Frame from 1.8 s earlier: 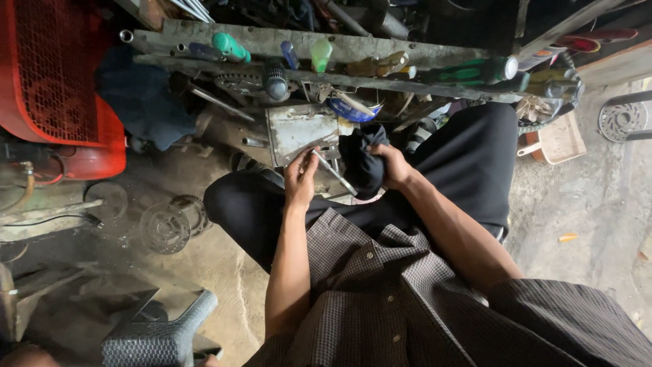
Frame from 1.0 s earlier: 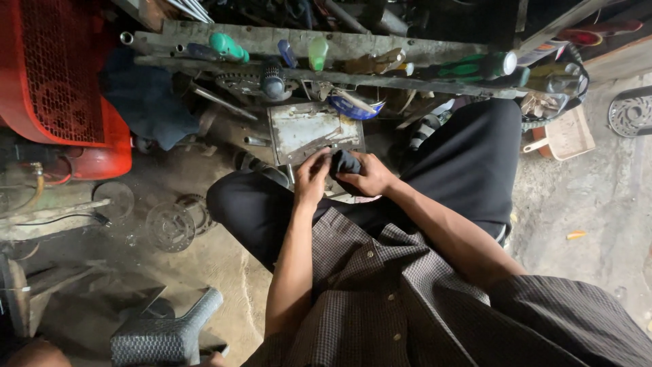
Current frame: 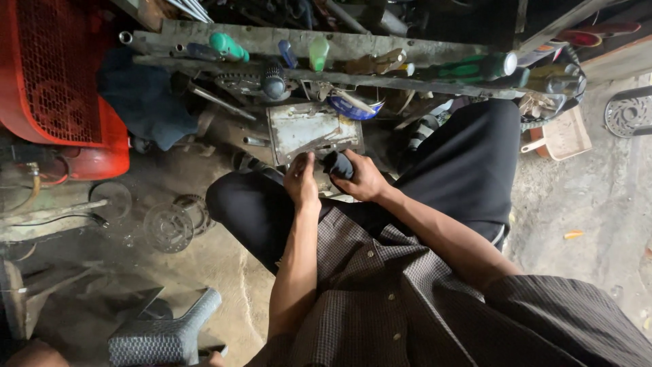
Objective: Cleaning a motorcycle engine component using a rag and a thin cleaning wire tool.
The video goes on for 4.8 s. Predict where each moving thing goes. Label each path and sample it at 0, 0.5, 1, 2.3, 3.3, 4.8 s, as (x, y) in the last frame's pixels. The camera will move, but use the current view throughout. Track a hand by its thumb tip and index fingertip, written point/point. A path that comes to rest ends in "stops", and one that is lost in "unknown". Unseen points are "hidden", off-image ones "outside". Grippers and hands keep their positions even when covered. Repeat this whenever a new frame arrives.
dark rag: (339, 166) (348, 163) (357, 157) (330, 165) (330, 153) (366, 163)
metal socket tool with thin shaft: (319, 161) (324, 148) (337, 150) hidden hidden (345, 157)
left hand: (311, 155)/(311, 157) (329, 159)/(330, 151) (332, 160)/(328, 152) (306, 156)/(324, 148) (304, 147)/(321, 143) (339, 173)/(339, 158)
right hand: (334, 179)/(338, 163) (341, 173)/(339, 154) (353, 151)/(354, 140) (296, 322)/(256, 278) (271, 274)/(242, 228) (362, 158)/(367, 133)

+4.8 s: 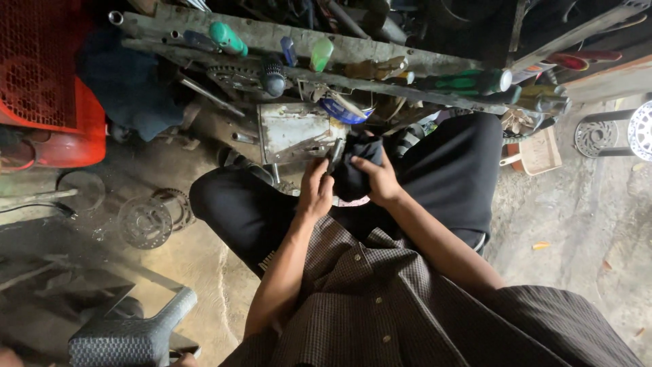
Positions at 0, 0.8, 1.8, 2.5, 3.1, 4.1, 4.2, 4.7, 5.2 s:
dark rag: (357, 166) (364, 160) (366, 162) (361, 163) (386, 148) (374, 155) (368, 156) (365, 159) (362, 161)
metal socket tool with thin shaft: (335, 159) (336, 171) (342, 180) (345, 171) (346, 163) (330, 171) (332, 171) (328, 172) (331, 177)
left hand: (329, 174)/(329, 159) (343, 176)/(337, 164) (346, 183)/(344, 184) (341, 181)/(340, 195) (330, 179)/(335, 188) (314, 166)/(307, 192) (315, 166)/(310, 190) (316, 166)/(315, 185) (319, 172)/(313, 193)
right hand: (353, 161)/(359, 136) (353, 158)/(353, 151) (356, 160)/(357, 146) (351, 164)/(353, 156) (391, 139)/(382, 134) (380, 147)/(374, 139) (374, 152)/(367, 141) (358, 160)/(358, 150) (351, 166)/(352, 155)

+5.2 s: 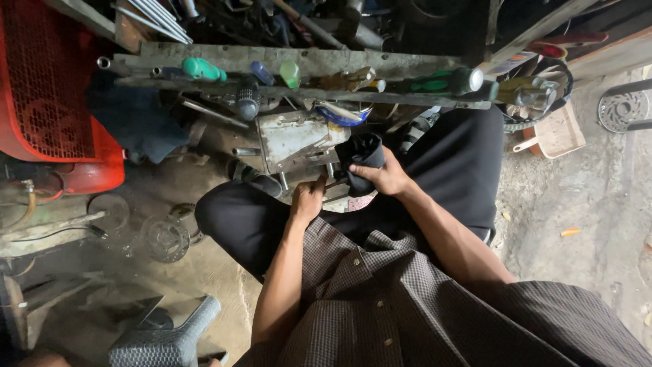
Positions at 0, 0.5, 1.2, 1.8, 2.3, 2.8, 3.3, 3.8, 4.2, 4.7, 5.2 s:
dark rag: (364, 161) (352, 159) (349, 163) (340, 167) (348, 163) (350, 158) (341, 166) (354, 154) (346, 173) (341, 171) (347, 167)
metal socket tool with thin shaft: (336, 179) (331, 174) (322, 165) hidden hidden hidden hidden (295, 163) (299, 165) (304, 152) (325, 151)
left hand: (324, 175)/(320, 197) (316, 172)/(334, 179) (328, 167)/(323, 156) (302, 163)/(297, 159) (308, 158)/(306, 155) (314, 154)/(313, 147) (296, 149)/(291, 149) (275, 157)/(269, 154) (287, 157)/(286, 158) (311, 155)/(311, 150) (332, 154)/(328, 154)
right hand: (353, 168)/(354, 156) (369, 146)/(349, 150) (347, 171)/(340, 153) (343, 181)/(335, 148) (348, 174)/(342, 144) (353, 172)/(349, 141) (349, 180)/(347, 150) (349, 164)/(348, 139) (342, 182)/(337, 159) (338, 182)/(332, 155) (339, 177)/(338, 155)

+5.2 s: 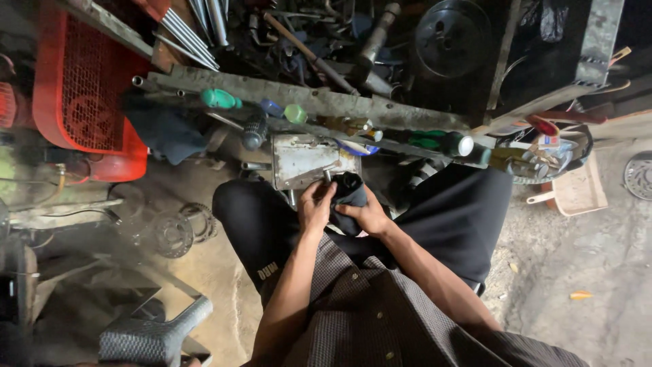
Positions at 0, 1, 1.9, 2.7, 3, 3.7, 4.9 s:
dark rag: (347, 199) (375, 192) (372, 194) (365, 192) (366, 195) (369, 199) (357, 215)
metal socket tool with thin shaft: (328, 180) hidden hidden (361, 186) (365, 185) (373, 179) (332, 212)
left hand: (334, 185)/(331, 183) (358, 212)/(355, 213) (357, 215)/(348, 213) (353, 209)/(352, 218) (352, 213)/(350, 224) (352, 212)/(352, 222) (330, 205)/(324, 218)
right hand: (338, 208)/(341, 186) (371, 193)/(368, 184) (370, 186)/(376, 178) (371, 182)/(358, 187) (366, 188)/(359, 189) (368, 192)/(364, 188) (351, 225)/(350, 217)

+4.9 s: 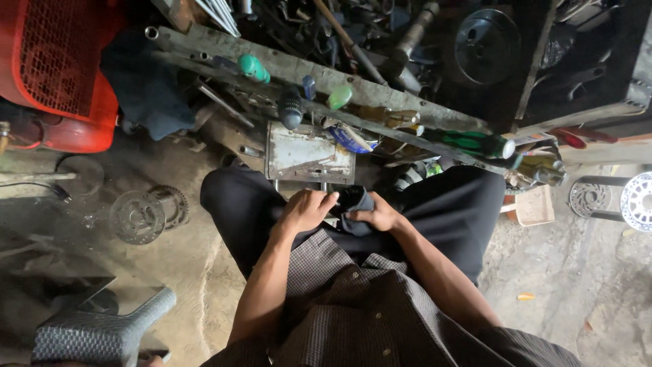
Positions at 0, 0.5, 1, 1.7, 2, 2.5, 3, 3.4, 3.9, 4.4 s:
dark rag: (356, 208) (365, 197) (362, 194) (363, 191) (377, 179) (384, 181) (362, 186) (345, 194) (351, 188) (359, 183)
metal socket tool with thin shaft: (334, 201) (334, 192) (334, 172) (347, 175) (352, 177) (355, 198) (334, 185) (327, 188) (205, 160) (148, 65)
left hand: (335, 193)/(324, 207) (322, 179)/(317, 197) (340, 180)/(340, 178) (347, 186)/(349, 183) (346, 188)/(344, 185) (354, 202)/(349, 203) (330, 189)/(325, 186) (320, 185)/(316, 180) (187, 172)/(181, 162) (124, 73)/(100, 63)
right hand: (349, 217)/(347, 210) (361, 200)/(357, 190) (359, 185)/(354, 185) (356, 186)/(357, 180) (381, 171)/(378, 167) (388, 163)/(385, 161) (359, 193)/(367, 166) (348, 206)/(348, 187) (350, 201)/(351, 182) (354, 197)/(355, 179)

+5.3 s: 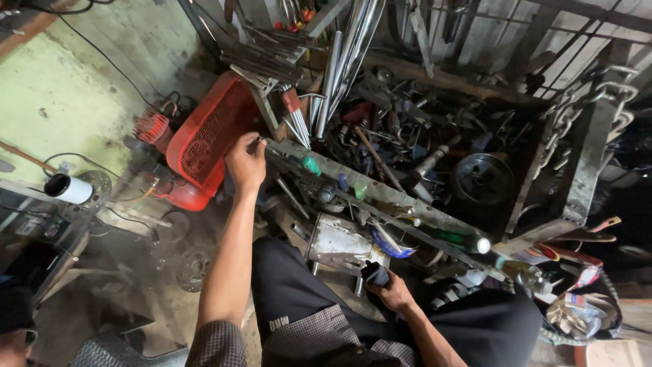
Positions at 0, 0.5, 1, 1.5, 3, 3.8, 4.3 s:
dark rag: (375, 274) (381, 279) (383, 283) (382, 290) (389, 278) stops
metal socket tool with thin shaft: (261, 142) (263, 136) (266, 139) (266, 142) (267, 161) (267, 161) (264, 153)
left hand: (264, 141)/(256, 135) (274, 135)/(263, 131) (277, 140)/(265, 136) (277, 141)/(265, 137) (257, 247)/(237, 233) (257, 222)/(246, 216) (280, 161)/(276, 159)
right hand: (368, 286)/(375, 272) (372, 287)/(379, 273) (372, 292)/(379, 283) (371, 299)/(379, 287) (376, 282)/(381, 278) (376, 288)/(383, 283) (375, 285)/(386, 280)

